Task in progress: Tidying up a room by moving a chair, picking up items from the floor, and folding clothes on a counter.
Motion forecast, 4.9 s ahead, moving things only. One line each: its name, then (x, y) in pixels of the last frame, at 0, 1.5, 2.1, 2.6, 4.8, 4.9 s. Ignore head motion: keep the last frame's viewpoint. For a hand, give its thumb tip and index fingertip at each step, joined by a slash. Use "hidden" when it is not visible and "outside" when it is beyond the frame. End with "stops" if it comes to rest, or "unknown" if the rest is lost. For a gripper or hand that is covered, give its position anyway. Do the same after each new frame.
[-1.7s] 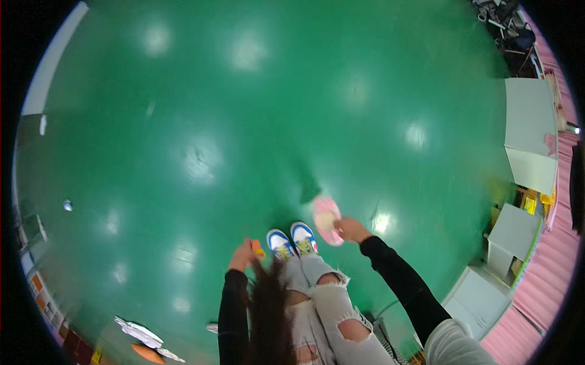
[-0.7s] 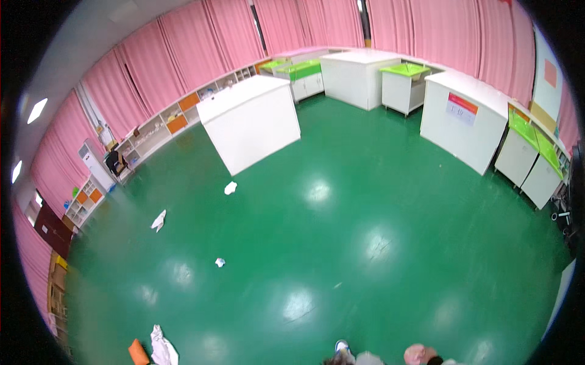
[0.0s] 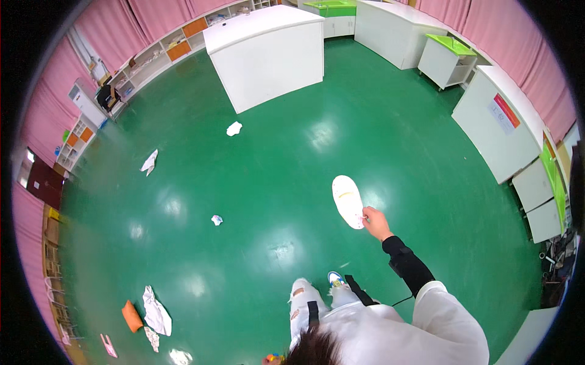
pink slipper: (348, 202) (302, 214) (298, 180) (238, 116) (186, 74) (185, 72)
small multicolored toy: (272, 359) (239, 333) (198, 261) (188, 249) hidden hidden
left hand: (276, 354)/(272, 352) (241, 332)/(236, 331) (202, 260)/(198, 260) (187, 245)/(191, 247) (142, 101)/(143, 103) (143, 99)/(144, 101)
right hand: (365, 218)/(367, 215) (320, 223)/(319, 221) (311, 189)/(310, 187) (247, 125)/(247, 123) (187, 75)/(188, 74) (186, 72)/(187, 72)

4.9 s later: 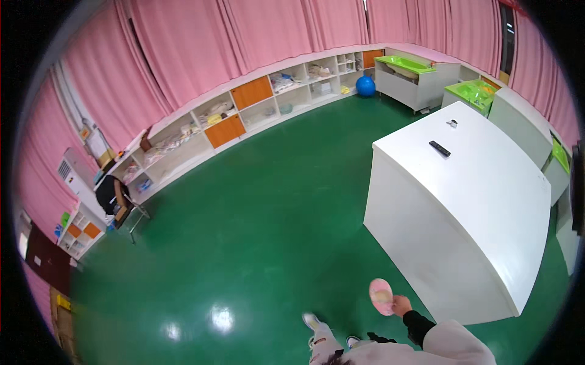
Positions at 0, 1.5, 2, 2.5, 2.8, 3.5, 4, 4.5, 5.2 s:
pink slipper: (381, 297) (263, 148) (252, 146) (229, 121) (213, 115) (206, 122) stops
small multicolored toy: hidden hidden (193, 179) (194, 162) (191, 157) (187, 148) (185, 143) (182, 151) (186, 147)
left hand: outside (219, 219)/(222, 222) (195, 177)/(191, 180) (193, 160)/(194, 163) (194, 158)/(194, 163) (187, 139)/(185, 141) (185, 142)/(185, 143) (183, 149)/(181, 153) (187, 146)/(187, 148)
right hand: (394, 305)/(394, 303) (278, 154)/(278, 154) (264, 150)/(264, 150) (237, 127)/(237, 126) (220, 120)/(220, 120) (210, 125)/(211, 125) (218, 127)/(219, 127) (230, 135)/(232, 135) (231, 130)/(232, 130)

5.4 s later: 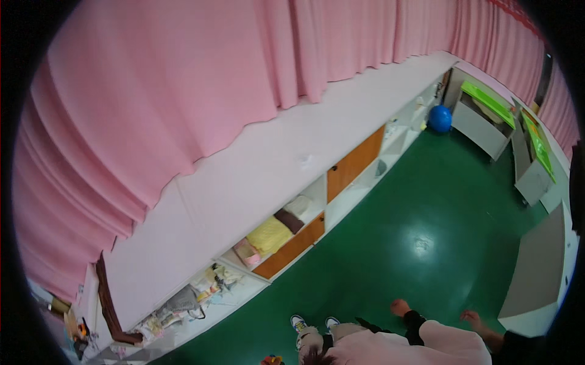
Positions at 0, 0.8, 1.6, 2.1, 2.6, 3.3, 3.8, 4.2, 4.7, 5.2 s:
small multicolored toy: (272, 360) hidden (415, 230) (444, 208) (465, 163) (457, 126) (447, 97) (432, 94) (426, 88) (427, 89)
left hand: (275, 359)/(271, 359) (315, 311)/(313, 303) (420, 231)/(414, 232) (447, 208)/(446, 211) (469, 165)/(463, 162) (460, 126)/(456, 125) (449, 98)/(444, 98) (436, 96)/(431, 96) (431, 97)/(428, 94) (432, 99)/(427, 95)
right hand: (391, 308)/(391, 309) (419, 318)/(419, 319) (462, 308)/(460, 310) (492, 267)/(491, 268) (502, 241)/(502, 241) (490, 147)/(490, 148) (452, 97)/(448, 93) (434, 93)/(431, 91) (427, 88)/(426, 85) (435, 94)/(431, 90)

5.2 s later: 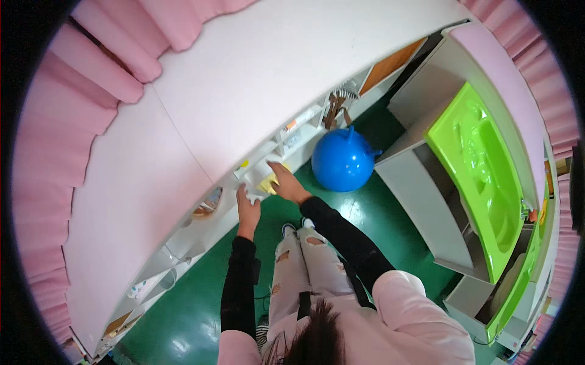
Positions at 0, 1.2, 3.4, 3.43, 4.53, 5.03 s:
left hand: (257, 200)/(245, 185) (241, 343)/(240, 339) outside outside outside outside
right hand: (273, 183)/(269, 161) (301, 259)/(302, 256) outside outside outside outside

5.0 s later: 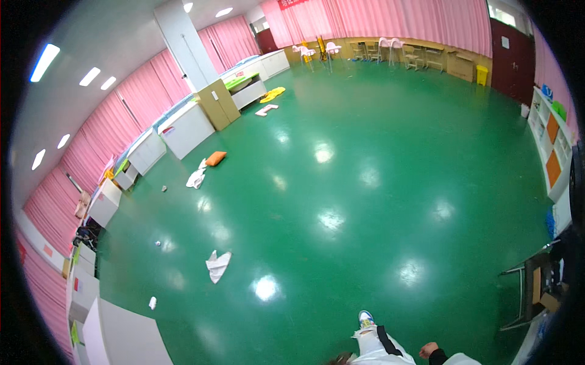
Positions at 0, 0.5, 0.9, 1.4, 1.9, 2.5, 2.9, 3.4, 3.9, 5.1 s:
orange cushion: (216, 159) (216, 159) (216, 159) (216, 159) (216, 159) (216, 159) (216, 159) (217, 157) (203, 140) (163, 144)
left hand: outside (276, 316)/(278, 316) (251, 237)/(253, 237) (239, 206)/(240, 206) (217, 182)/(217, 183) (203, 162)/(205, 163) (201, 159)/(202, 161) (218, 162)/(216, 164) (200, 146)/(200, 147) (163, 145)/(162, 148)
right hand: (419, 349)/(419, 351) (368, 236)/(368, 238) (354, 221)/(356, 222) (297, 158)/(298, 160) (268, 144)/(269, 145) (240, 133)/(241, 134) (227, 134)/(228, 135) (228, 154)/(229, 152) (212, 136)/(214, 137) (170, 138)/(171, 139)

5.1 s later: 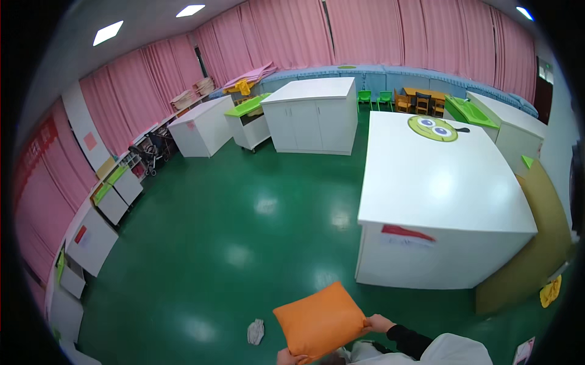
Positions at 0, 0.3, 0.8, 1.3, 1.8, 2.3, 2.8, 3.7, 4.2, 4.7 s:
orange cushion: (320, 322) (283, 254) (275, 191) (306, 150) (340, 126) (372, 118) (391, 111) (422, 90) (434, 86) (438, 91)
left hand: (308, 358)/(300, 353) (270, 290)/(266, 287) (257, 212)/(256, 209) (289, 156)/(289, 157) (326, 128)/(327, 129) (358, 118)/(360, 119) (379, 113)/(379, 115) (413, 91)/(413, 93) (427, 87)/(427, 89) (432, 93)/(431, 95)
right hand: (365, 332)/(368, 329) (321, 268)/(323, 267) (298, 203)/(301, 203) (318, 165)/(322, 166) (346, 138)/(349, 140) (374, 127)/(377, 129) (396, 116)/(399, 118) (428, 93)/(430, 94) (441, 90)/(442, 90) (445, 93)/(446, 94)

